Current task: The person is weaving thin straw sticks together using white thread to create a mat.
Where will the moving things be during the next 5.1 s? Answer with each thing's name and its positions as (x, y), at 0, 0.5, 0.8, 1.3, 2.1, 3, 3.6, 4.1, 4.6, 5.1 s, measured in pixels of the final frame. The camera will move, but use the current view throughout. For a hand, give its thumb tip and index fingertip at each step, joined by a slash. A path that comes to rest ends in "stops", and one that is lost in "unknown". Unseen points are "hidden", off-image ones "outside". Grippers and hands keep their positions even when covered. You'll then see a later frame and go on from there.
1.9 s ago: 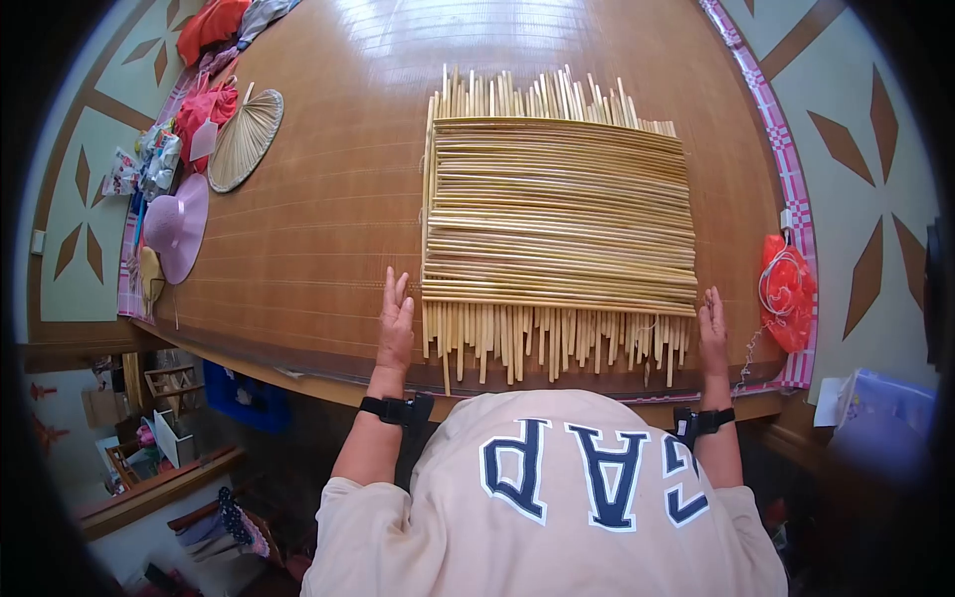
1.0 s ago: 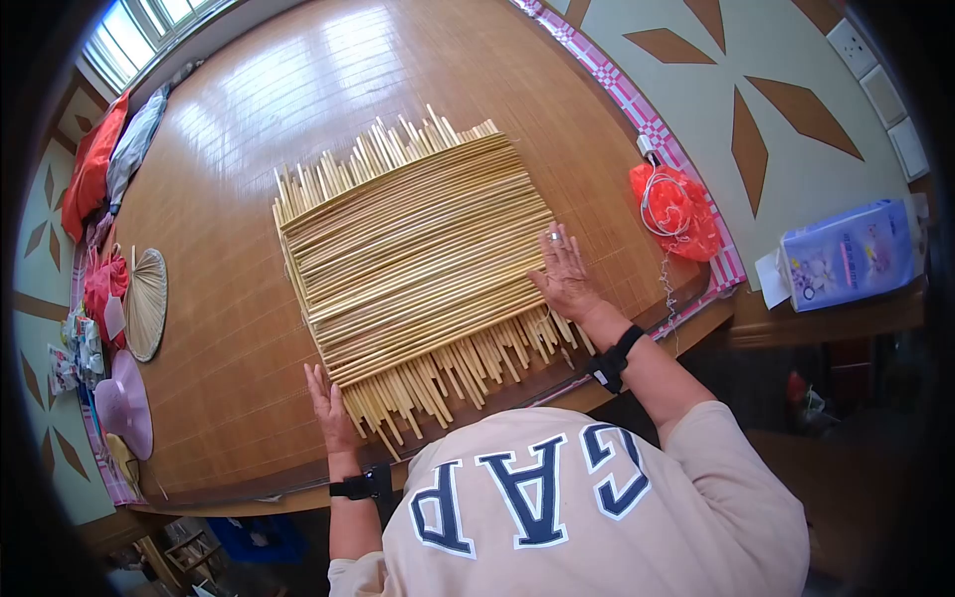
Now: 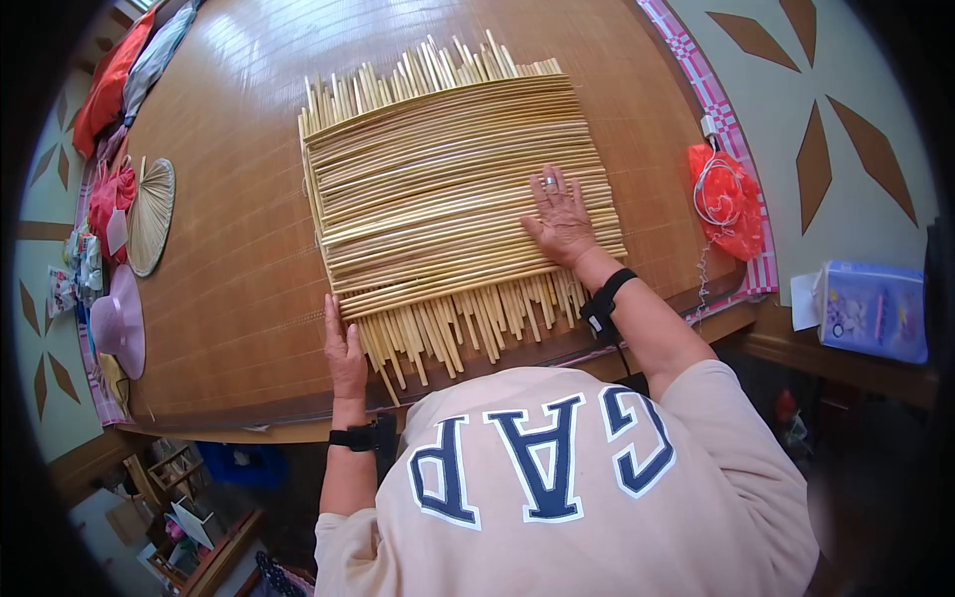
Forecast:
left hand: (351, 323)/(328, 290) (347, 318)/(332, 289) (406, 241)/(384, 202) (406, 225)/(380, 193) unknown

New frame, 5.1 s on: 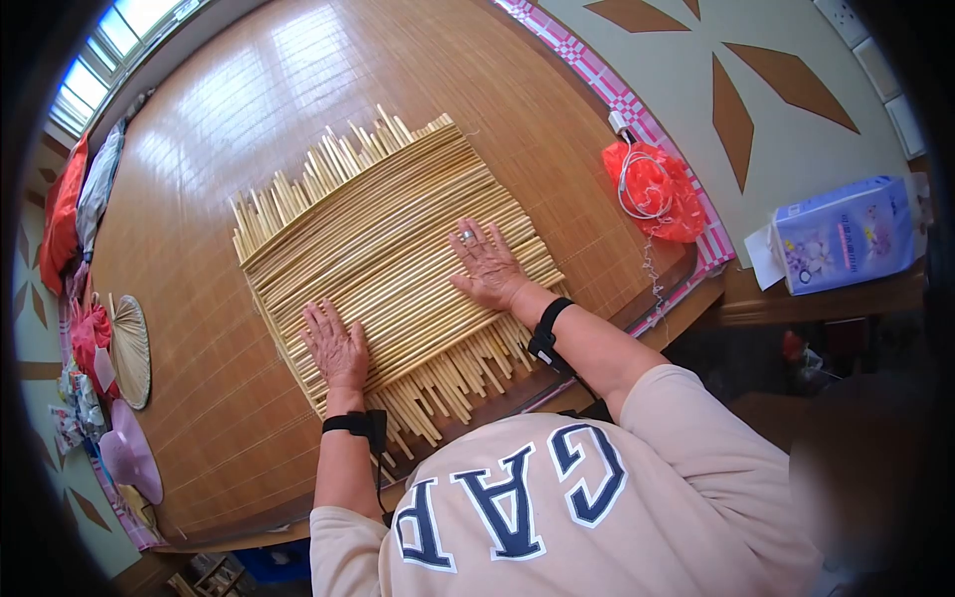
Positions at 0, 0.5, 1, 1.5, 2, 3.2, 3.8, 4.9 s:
left hand: (354, 320)/(322, 298) (361, 267)/(333, 242) (392, 223)/(363, 197) (392, 222)/(363, 198) unknown

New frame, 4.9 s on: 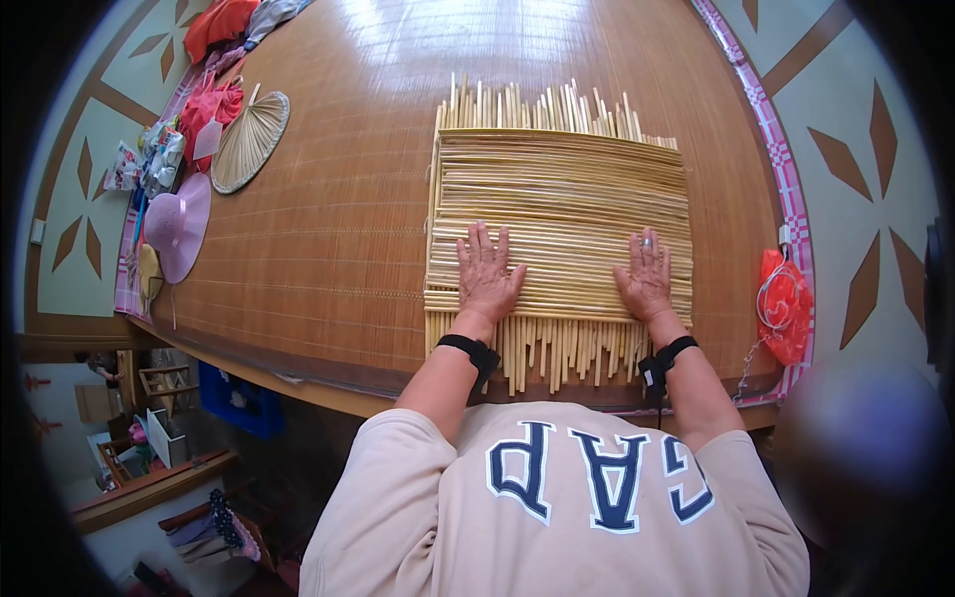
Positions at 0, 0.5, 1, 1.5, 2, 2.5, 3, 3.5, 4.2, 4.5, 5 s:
left hand: (523, 262)/(503, 223) (522, 262)/(499, 224) (520, 263)/(498, 224) (434, 317)/(405, 289) (432, 320)/(405, 292) (443, 311)/(410, 278) (451, 301)/(423, 266) (449, 299)/(428, 273) (491, 269)/(475, 228) (515, 270)/(506, 231) (513, 269)/(504, 232)

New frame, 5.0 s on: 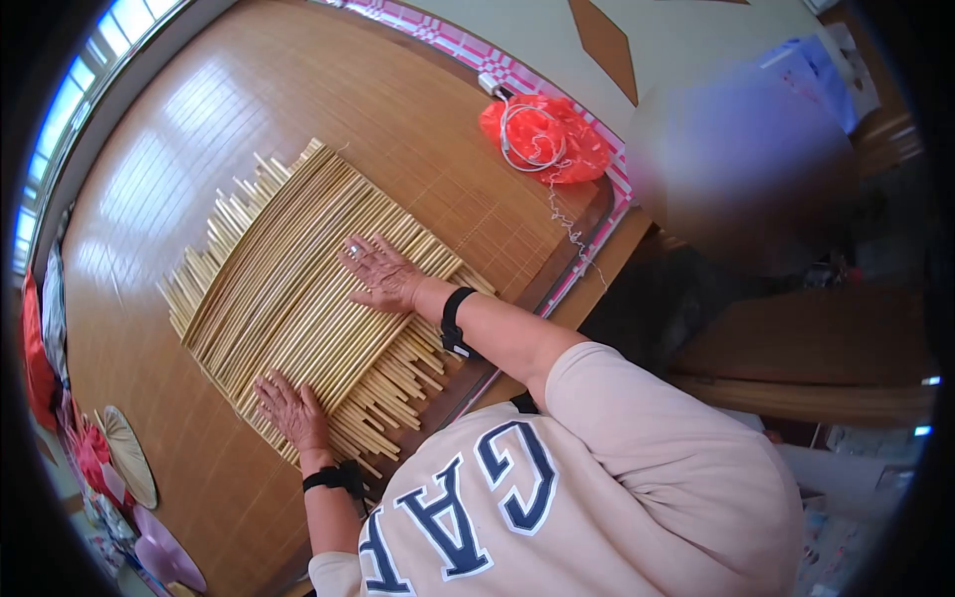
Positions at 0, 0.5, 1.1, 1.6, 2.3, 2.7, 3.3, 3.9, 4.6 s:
white thread: (557, 210) (557, 210) (557, 210) (554, 200) (565, 209) (549, 280) (508, 357) (525, 357) (478, 394)
left hand: (302, 381)/(270, 366) (301, 381)/(269, 368) (280, 415)/(237, 400) unknown
right hand: (350, 292)/(342, 247) (446, 234)/(451, 193) (716, 205)/(695, 203) (540, 120)/(540, 116) (562, 142)/(565, 141) (503, 425)/(509, 427) (423, 486)/(411, 465) (406, 482)/(408, 482) (829, 94)/(820, 100)

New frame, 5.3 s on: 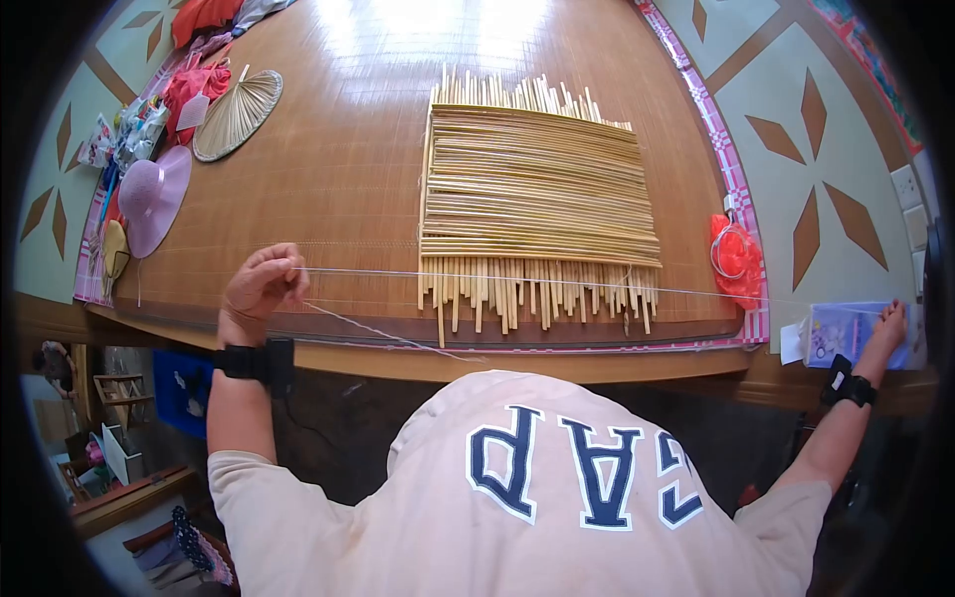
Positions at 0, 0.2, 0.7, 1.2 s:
white thread: (582, 282) (544, 264) (556, 286) (552, 322)
left hand: (296, 256)/(295, 271) (244, 249)/(243, 262) (300, 258)/(297, 249) (259, 257)/(260, 253)
right hand: (902, 297)/(895, 296) (902, 288)/(895, 287) (880, 252)/(873, 253) (902, 277)/(895, 286)

